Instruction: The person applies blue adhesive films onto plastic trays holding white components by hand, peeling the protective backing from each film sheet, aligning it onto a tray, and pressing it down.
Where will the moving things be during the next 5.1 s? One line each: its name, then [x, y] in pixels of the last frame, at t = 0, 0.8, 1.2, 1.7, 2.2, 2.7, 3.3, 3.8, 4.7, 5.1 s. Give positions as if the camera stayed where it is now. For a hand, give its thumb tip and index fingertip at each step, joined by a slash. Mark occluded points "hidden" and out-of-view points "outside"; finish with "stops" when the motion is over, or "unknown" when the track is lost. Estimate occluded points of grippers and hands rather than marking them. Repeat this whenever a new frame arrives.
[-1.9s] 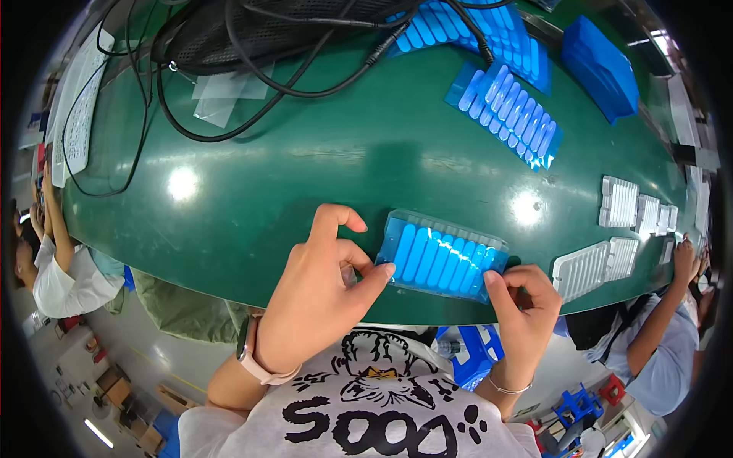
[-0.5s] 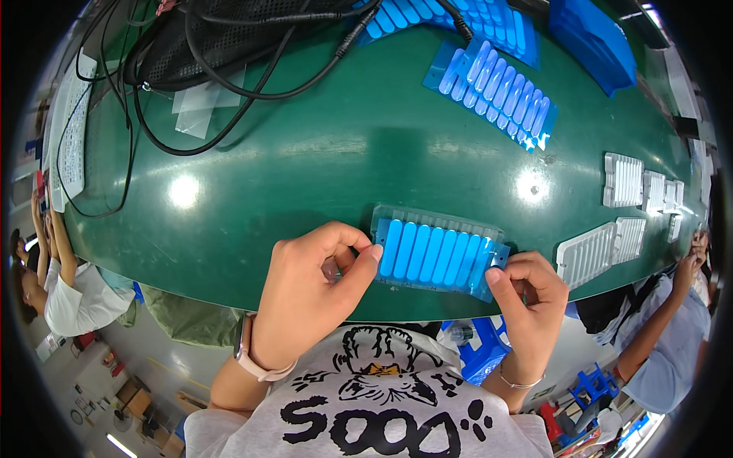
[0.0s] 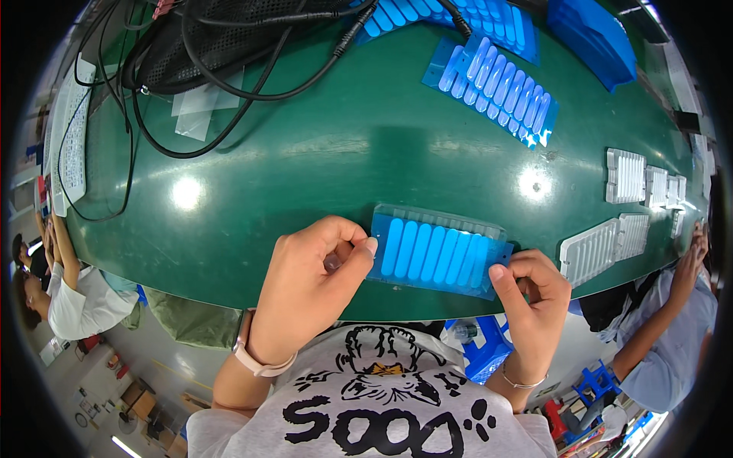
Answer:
blue adhesive film sheet: [438, 256] [432, 256] [433, 255] [437, 251] [445, 265] [430, 281] [425, 288] stops
white oblong component strip: hidden hidden [478, 264] hidden hidden hidden [453, 297] [451, 301] [446, 306] [507, 319]
left hand: [368, 246]/[357, 250] [363, 244]/[355, 250] [362, 245]/[355, 248] [432, 270]/[451, 260] [442, 283]/[454, 279] [429, 302]/[444, 298] [417, 315]/[430, 313] [413, 319]/[424, 319] [409, 313]/[426, 320] [410, 312]/[423, 315]
right hand: [492, 270]/[501, 279] [492, 271]/[504, 272] [484, 281]/[492, 280] [461, 318]/[470, 304] [488, 307]/[488, 280] [481, 303]/[470, 283] [484, 311]/[475, 295] [468, 315]/[453, 270] [466, 302]/[468, 292] [522, 320]/[532, 316]

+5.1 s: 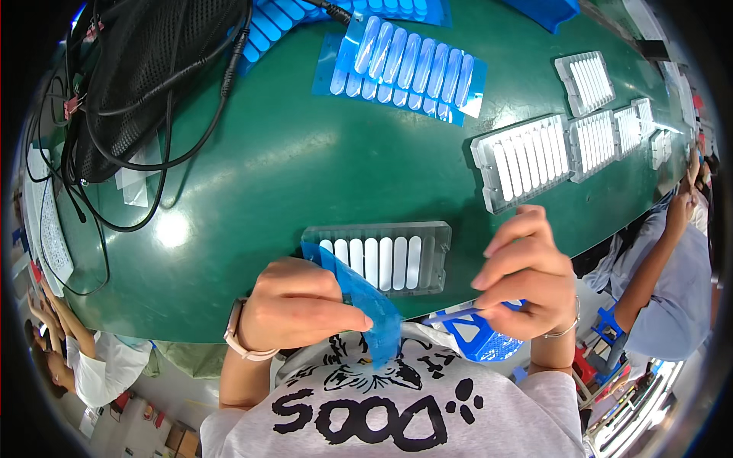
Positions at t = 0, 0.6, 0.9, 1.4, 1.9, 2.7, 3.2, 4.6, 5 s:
blue adhesive film sheet: [362, 293] [365, 298] [361, 301] [361, 306] [394, 292] [369, 291] [366, 283] [376, 273] [389, 279]
white oblong component strip: [454, 314] [438, 251] [432, 257] [429, 252] [429, 254] [423, 247] [423, 250] [428, 261] [425, 257]
left hand: [357, 319]/[365, 322] [360, 322]/[363, 321] [360, 326]/[364, 324] [358, 324]/[363, 326] [386, 302]/[394, 289] [370, 305]/[383, 289] [365, 299]/[383, 286] [369, 294]/[385, 283] [386, 289]/[407, 270]
right hand: [478, 308]/[485, 304] [447, 238]/[455, 232] [442, 246]/[446, 236] [431, 254]/[450, 233] [417, 318]/[435, 308] [423, 314]/[435, 280] [424, 294]/[439, 224] [434, 245]/[439, 238] [415, 324]/[428, 309]

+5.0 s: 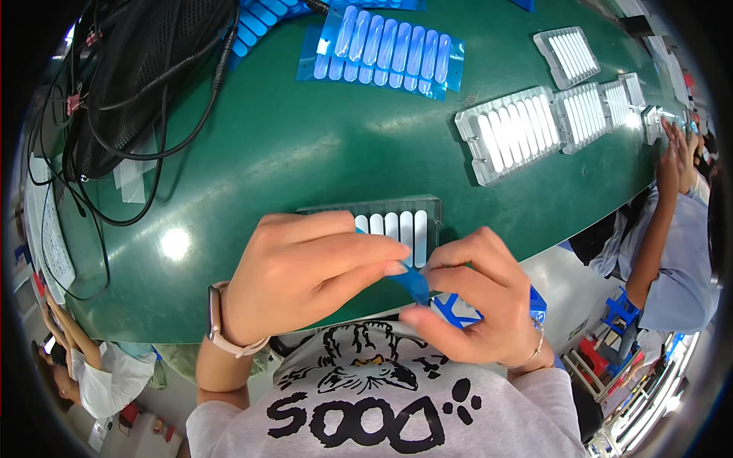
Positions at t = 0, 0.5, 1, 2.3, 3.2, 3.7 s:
blue adhesive film sheet: [384, 261] [380, 241] [375, 243] [383, 239] [387, 228] [377, 244]
transparent protective backing: hidden hidden hidden [256, 245] [282, 229] hidden
left hand: [380, 269]/[400, 245] [359, 247]/[373, 209] [359, 293]/[339, 202] [385, 289]/[400, 207] [413, 272]/[441, 208] [303, 238]/[288, 169]
right hand: [413, 306]/[426, 288] [439, 254]/[452, 259] [442, 259]/[451, 273] [439, 256]/[458, 279] [439, 260]/[463, 287] [364, 322]/[359, 258]

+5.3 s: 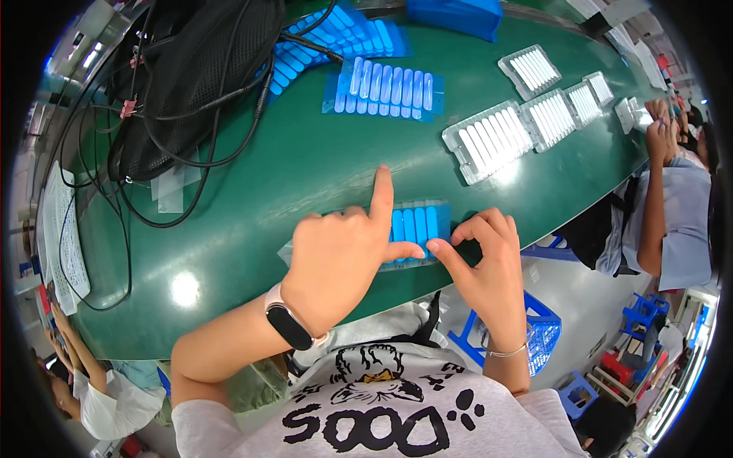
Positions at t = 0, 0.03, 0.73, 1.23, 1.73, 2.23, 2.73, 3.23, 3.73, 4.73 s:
blue adhesive film sheet: [392, 235] [392, 235] [390, 235] [394, 235] [390, 239] [386, 236] [389, 242] [390, 238] [383, 237] [385, 255]
white oblong component strip: [432, 229] [432, 229] [433, 231] [436, 229] [430, 231] [429, 227] [430, 235] [436, 229] [432, 229] [435, 246]
left hand: [412, 258]/[378, 177] [412, 257]/[380, 177] [383, 270]/[374, 206] [352, 263]/[337, 201] [344, 259]/[335, 209] [335, 267]/[333, 259] [341, 263]/[336, 267] [329, 257]/[324, 265] [321, 255]/[313, 260] [322, 266]/[343, 251]
right hand: [436, 245]/[460, 245] [436, 245]/[461, 246] [440, 232]/[451, 224] [438, 205]/[455, 213] [449, 218]/[456, 208] [451, 249]/[462, 222] [446, 243]/[457, 209] [455, 243]/[463, 207] [450, 240]/[449, 221] [448, 258]/[439, 250]

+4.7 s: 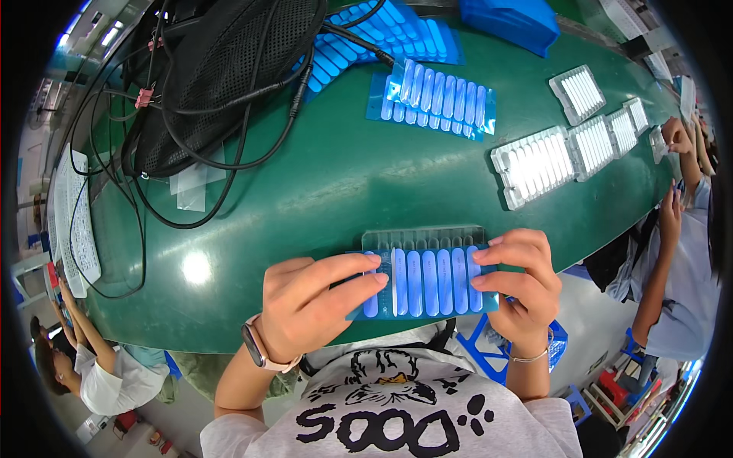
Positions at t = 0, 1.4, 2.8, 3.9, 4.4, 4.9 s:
blue adhesive film sheet: [421, 282] [428, 305] [474, 17] [408, 43] stops
clear plastic slotted tray: [424, 259] [424, 259] [424, 259] [424, 259] [457, 270] [597, 221]
white oblong component strip: [474, 279] [491, 295] hidden hidden hidden hidden
transparent protective backing: hidden [285, 261] [290, 197] hidden hidden hidden
blue adhesive film sheet: hidden hidden hidden [508, 0] outside [644, 175]
clear plastic tray with white components: [533, 166] [533, 166] [533, 166] [533, 166] [533, 166] [546, 156]
left hand: [353, 283]/[379, 274] [362, 314]/[363, 320] [282, 94]/[308, 90] [173, 378]/[164, 380] [458, 305]/[469, 244] [541, 204]/[565, 149]
right hand: [480, 285]/[475, 280] [487, 300]/[495, 310] [525, 53]/[530, 35] [519, 9]/[518, 7] [604, 16]/[604, 9] [660, 184]/[665, 182]

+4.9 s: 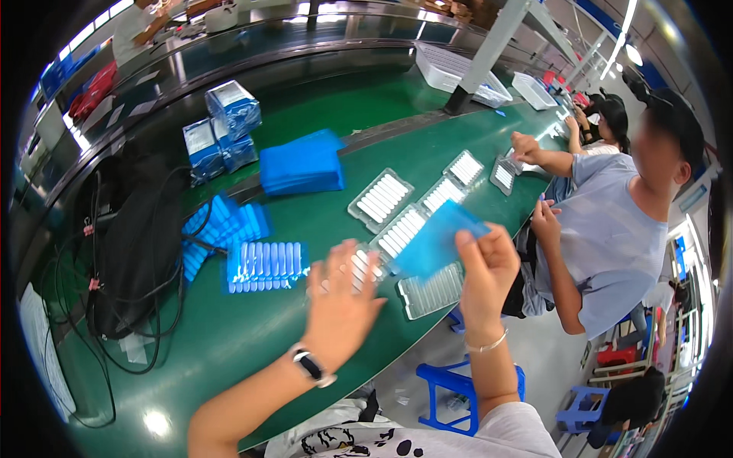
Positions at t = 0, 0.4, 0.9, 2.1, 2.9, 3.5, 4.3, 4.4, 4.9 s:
blue adhesive film sheet: [438, 242] [363, 306] [291, 354] [348, 362] [313, 385] hidden hidden hidden [357, 381]
clear plastic tray with white components: [353, 271] [297, 351] stops
left hand: [378, 301]/[372, 257] [290, 396]/[273, 357] [281, 375]/[282, 374] [358, 403]/[342, 365] [296, 367]/[306, 374] [315, 370]/[319, 360] [374, 385]/[372, 354] [372, 381]/[373, 355] [350, 364]/[346, 364]
right hand: [458, 238]/[466, 230] [392, 297]/[397, 275] [331, 333]/[330, 327] [347, 370]/[348, 368] [326, 370]/[326, 354] [316, 368]/[312, 355] [447, 303]/[424, 291] [447, 305]/[424, 294] [399, 334]/[397, 319]

